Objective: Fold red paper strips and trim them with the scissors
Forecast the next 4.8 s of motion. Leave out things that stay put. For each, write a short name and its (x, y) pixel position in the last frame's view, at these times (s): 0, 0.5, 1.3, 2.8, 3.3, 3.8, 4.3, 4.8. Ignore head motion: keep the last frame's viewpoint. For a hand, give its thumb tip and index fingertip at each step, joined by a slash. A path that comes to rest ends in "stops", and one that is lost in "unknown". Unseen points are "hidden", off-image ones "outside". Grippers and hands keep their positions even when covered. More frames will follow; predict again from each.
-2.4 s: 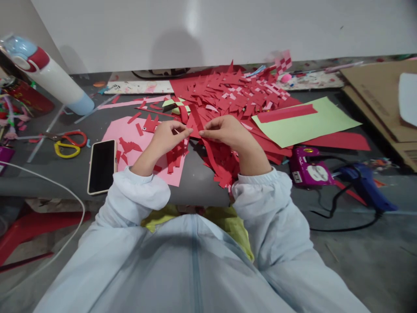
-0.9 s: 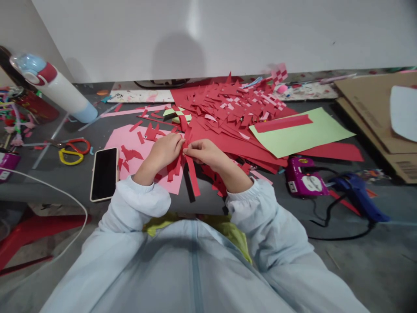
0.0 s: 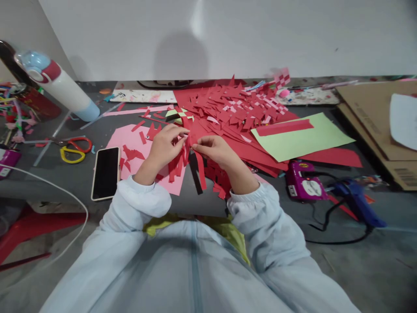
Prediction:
red paper strip: (197, 158) (201, 161) (200, 155) (194, 155) (191, 153) (186, 152) (190, 138) (192, 139)
left hand: (183, 138)/(188, 135) (187, 142)/(192, 139) (186, 139)/(190, 137) (188, 139)/(188, 145) (188, 136)/(183, 141) (177, 123)/(173, 133) (189, 138)/(186, 145) (193, 137)/(189, 144)
right hand: (190, 147)/(199, 152) (191, 150)/(191, 148) (196, 140)/(194, 144) (191, 145)/(193, 147) (192, 144)/(192, 143) (189, 154)/(188, 152) (191, 144)/(193, 151) (190, 142)/(196, 152)

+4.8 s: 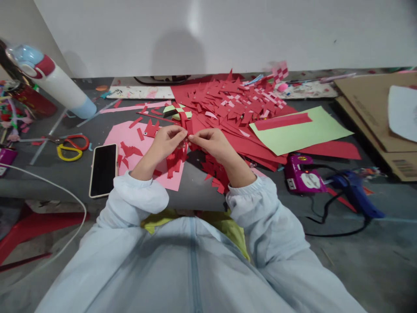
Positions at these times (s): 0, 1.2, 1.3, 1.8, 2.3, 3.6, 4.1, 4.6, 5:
red paper strip: (189, 134) (189, 136) (191, 137) (192, 140) (193, 143) (201, 127) (195, 125) (196, 125) (199, 126)
left hand: (190, 131)/(187, 139) (191, 131)/(182, 145) (193, 134)/(183, 147) (193, 139)/(186, 142) (193, 142)/(186, 146) (196, 135)/(188, 139) (184, 127)/(180, 128) (182, 129)/(179, 126) (183, 132)/(182, 128)
right hand: (187, 136)/(194, 147) (190, 129)/(196, 134) (191, 128)/(195, 133) (191, 129)/(195, 138) (194, 127)/(196, 139) (216, 110)/(215, 127) (213, 111)/(212, 129) (213, 111)/(213, 128) (215, 114)/(220, 126)

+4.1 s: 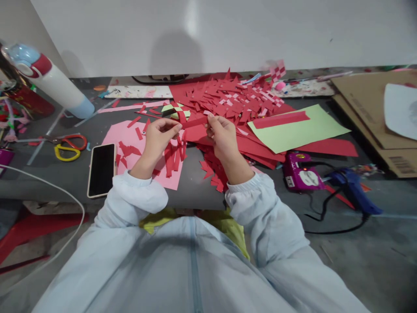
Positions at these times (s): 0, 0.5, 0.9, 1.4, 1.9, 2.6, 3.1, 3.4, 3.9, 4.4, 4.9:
red paper strip: (194, 123) (194, 123) (197, 125) (174, 115) (171, 112) (160, 109) (153, 106) (146, 104) (137, 109) (152, 115) (156, 123)
stack of large red paper sheets: (246, 143) (246, 143) (246, 143) (246, 143) (246, 143) (213, 125) (223, 103) (223, 98) (228, 94) (233, 90) (223, 102)
left hand: (182, 125)/(179, 127) (180, 128)/(177, 125) (181, 131)/(180, 126) (164, 122)/(169, 118) (158, 119)/(166, 116) (151, 114)/(155, 110) (147, 109)/(148, 107) (138, 107)/(141, 105) (127, 106)/(133, 107) (142, 115)/(147, 114) (144, 111)/(150, 113)
right hand: (211, 109)/(210, 128) (210, 110)/(211, 127) (212, 112)/(219, 125) (240, 124)/(247, 131) (259, 135)/(265, 139) (223, 135)/(219, 132) (236, 118)/(235, 116) (239, 115)/(240, 114) (245, 112)/(246, 111) (249, 109)/(249, 109) (238, 118)/(239, 117)

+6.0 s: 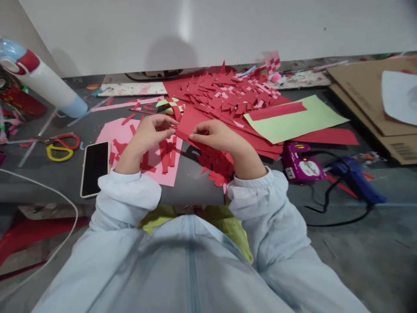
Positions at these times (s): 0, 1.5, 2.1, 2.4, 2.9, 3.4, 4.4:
red paper strip: (182, 136) (184, 130) (185, 128) (184, 126) (184, 124) (184, 126) (189, 127)
left hand: (178, 132)/(177, 128) (175, 133)/(167, 139) (173, 134)/(168, 138) (176, 137)/(168, 137) (173, 127)/(165, 131) (172, 129)/(168, 131) (183, 148)/(178, 150)
right hand: (187, 138)/(195, 142) (197, 126)/(200, 134) (201, 124)/(201, 130) (200, 121)/(200, 127) (196, 121)/(201, 130) (194, 128)/(198, 130) (196, 119)/(194, 111)

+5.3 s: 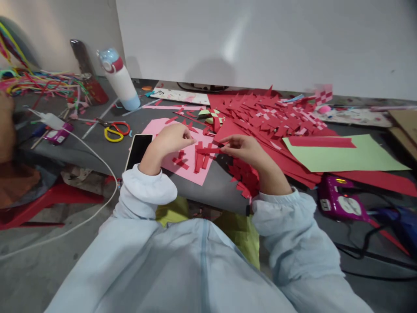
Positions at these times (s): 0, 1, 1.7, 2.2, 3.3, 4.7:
red paper strip: (208, 150) (185, 155) hidden hidden (217, 148) (189, 99)
scissors with red and yellow handles: (109, 128) (109, 131) (121, 123) (182, 123) (241, 113) (220, 133)
left hand: (194, 142)/(188, 145) (120, 154)/(125, 161) (129, 147)/(134, 154) (186, 140)/(181, 150) (203, 150)/(204, 150) (201, 106)/(196, 115)
right hand: (220, 149)/(220, 145) (120, 139)/(124, 133) (134, 131)/(140, 131) (191, 143)/(200, 147) (232, 139)/(233, 134) (222, 148)/(219, 150)

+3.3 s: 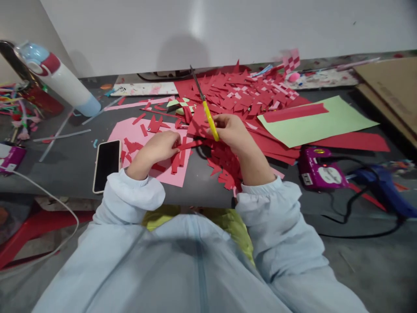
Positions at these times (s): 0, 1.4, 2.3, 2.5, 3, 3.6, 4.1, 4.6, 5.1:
red paper strip: (189, 145) (139, 99) (143, 98) (143, 99) (143, 98) (153, 109) (183, 137) (188, 141) (185, 140)
scissors with red and yellow handles: (204, 103) (159, 130) (157, 133) (156, 132) (153, 131) (169, 125) (193, 105) (195, 112) (198, 114)
left hand: (177, 149)/(178, 150) (158, 103)/(157, 114) (161, 106)/(161, 119) (161, 106)/(161, 119) (161, 107)/(161, 119) (168, 114)/(161, 124) (193, 146)/(181, 149) (193, 134)/(187, 144) (191, 133)/(184, 140)
right hand: (202, 132)/(204, 127) (187, 149)/(189, 149) (189, 154)/(188, 154) (188, 152)/(188, 154) (186, 152)/(191, 154) (187, 140)/(191, 142) (188, 142)/(201, 130) (192, 145)/(204, 136) (192, 151)/(204, 140)

